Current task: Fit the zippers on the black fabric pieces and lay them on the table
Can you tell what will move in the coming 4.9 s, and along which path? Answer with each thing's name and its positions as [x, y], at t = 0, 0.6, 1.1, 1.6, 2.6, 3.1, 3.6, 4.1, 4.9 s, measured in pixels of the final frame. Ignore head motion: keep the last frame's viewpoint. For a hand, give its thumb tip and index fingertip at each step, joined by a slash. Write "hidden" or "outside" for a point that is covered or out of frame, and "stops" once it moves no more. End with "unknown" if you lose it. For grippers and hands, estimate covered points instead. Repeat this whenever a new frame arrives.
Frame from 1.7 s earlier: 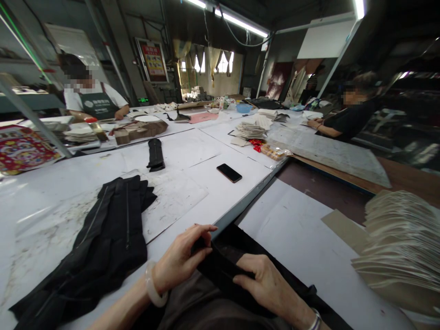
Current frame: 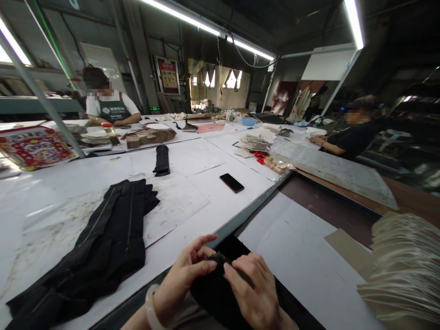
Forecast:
black zippered fabric piece: [217, 286] [221, 291] [229, 295] [224, 287] [211, 284] [200, 277] [198, 298] [198, 309] [213, 292]
left hand: [219, 263]/[219, 239] [228, 268]/[225, 237] [223, 277]/[227, 237] [216, 263]/[214, 231] [209, 260]/[207, 231] [192, 243]/[187, 225] unknown
right hand: [236, 276]/[225, 268] [243, 281]/[227, 266] [233, 271]/[233, 275] [224, 262]/[224, 257] [213, 254]/[217, 276] [209, 271]/[213, 283] [202, 296]/[204, 291] [216, 295]/[220, 285] [220, 274]/[222, 276]

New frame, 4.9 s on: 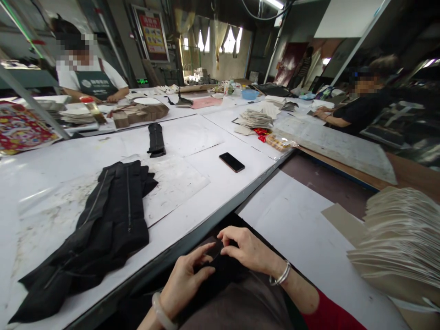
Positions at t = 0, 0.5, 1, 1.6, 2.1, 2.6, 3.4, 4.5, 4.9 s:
black zippered fabric piece: [217, 266] [221, 265] [224, 255] [224, 256] [224, 257] [226, 258] [202, 251] [192, 260] [189, 259]
left hand: [213, 266]/[216, 244] [217, 255]/[218, 233] [213, 252]/[211, 227] [219, 249]/[214, 226] [219, 247]/[217, 228] [224, 245]/[218, 222] [197, 239]/[198, 221] [192, 236]/[191, 226] [194, 246]/[197, 225]
right hand: [223, 250]/[226, 252] [223, 246]/[225, 247] [232, 238]/[229, 237] [229, 236]/[226, 240] [227, 240]/[228, 241] [226, 241]/[229, 242] [214, 233]/[215, 238] [207, 240]/[207, 246] [202, 240]/[204, 247]

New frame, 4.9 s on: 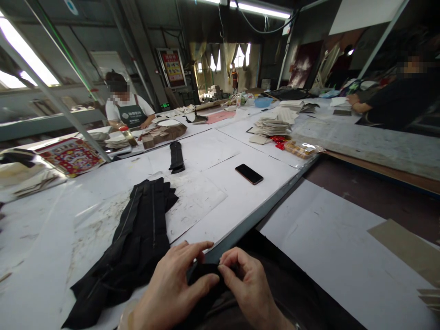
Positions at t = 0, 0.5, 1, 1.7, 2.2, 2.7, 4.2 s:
black zippered fabric piece: [208, 286] [189, 280] [204, 252] [229, 284] [228, 298] [228, 292] [250, 302]
left hand: [212, 271]/[215, 247] [192, 244]/[201, 222] [187, 240]/[181, 201] [213, 251]/[220, 234] [216, 261]/[229, 242] [221, 267]/[223, 245] [244, 279]/[240, 245]
right hand: [220, 265]/[223, 272] [191, 294]/[191, 263] [217, 251]/[226, 262] [242, 288]/[252, 304] [226, 271]/[242, 290] [234, 272]/[244, 296] [256, 275]/[256, 281]

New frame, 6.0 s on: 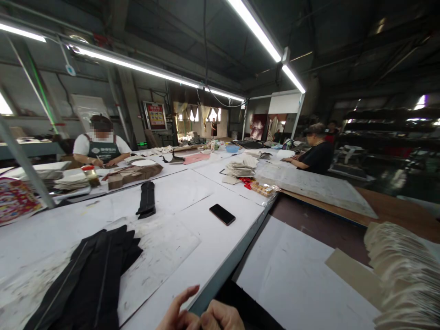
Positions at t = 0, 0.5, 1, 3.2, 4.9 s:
black zippered fabric piece: hidden outside outside hidden [60, 316]
black zippered fabric piece: [147, 199] [147, 199] [147, 199] [150, 199] [193, 324]

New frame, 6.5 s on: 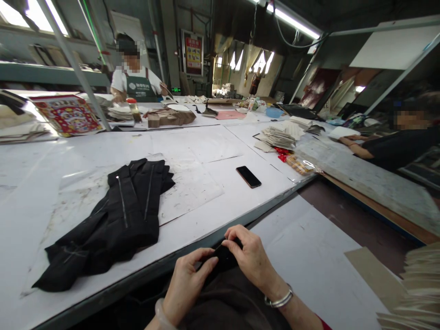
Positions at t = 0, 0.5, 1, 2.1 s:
black zippered fabric piece: [220, 261] [223, 263] [223, 258] [230, 265]
right hand: [227, 238]/[229, 243] [226, 243]/[229, 247] [236, 245]/[236, 234] [242, 251]/[240, 257]

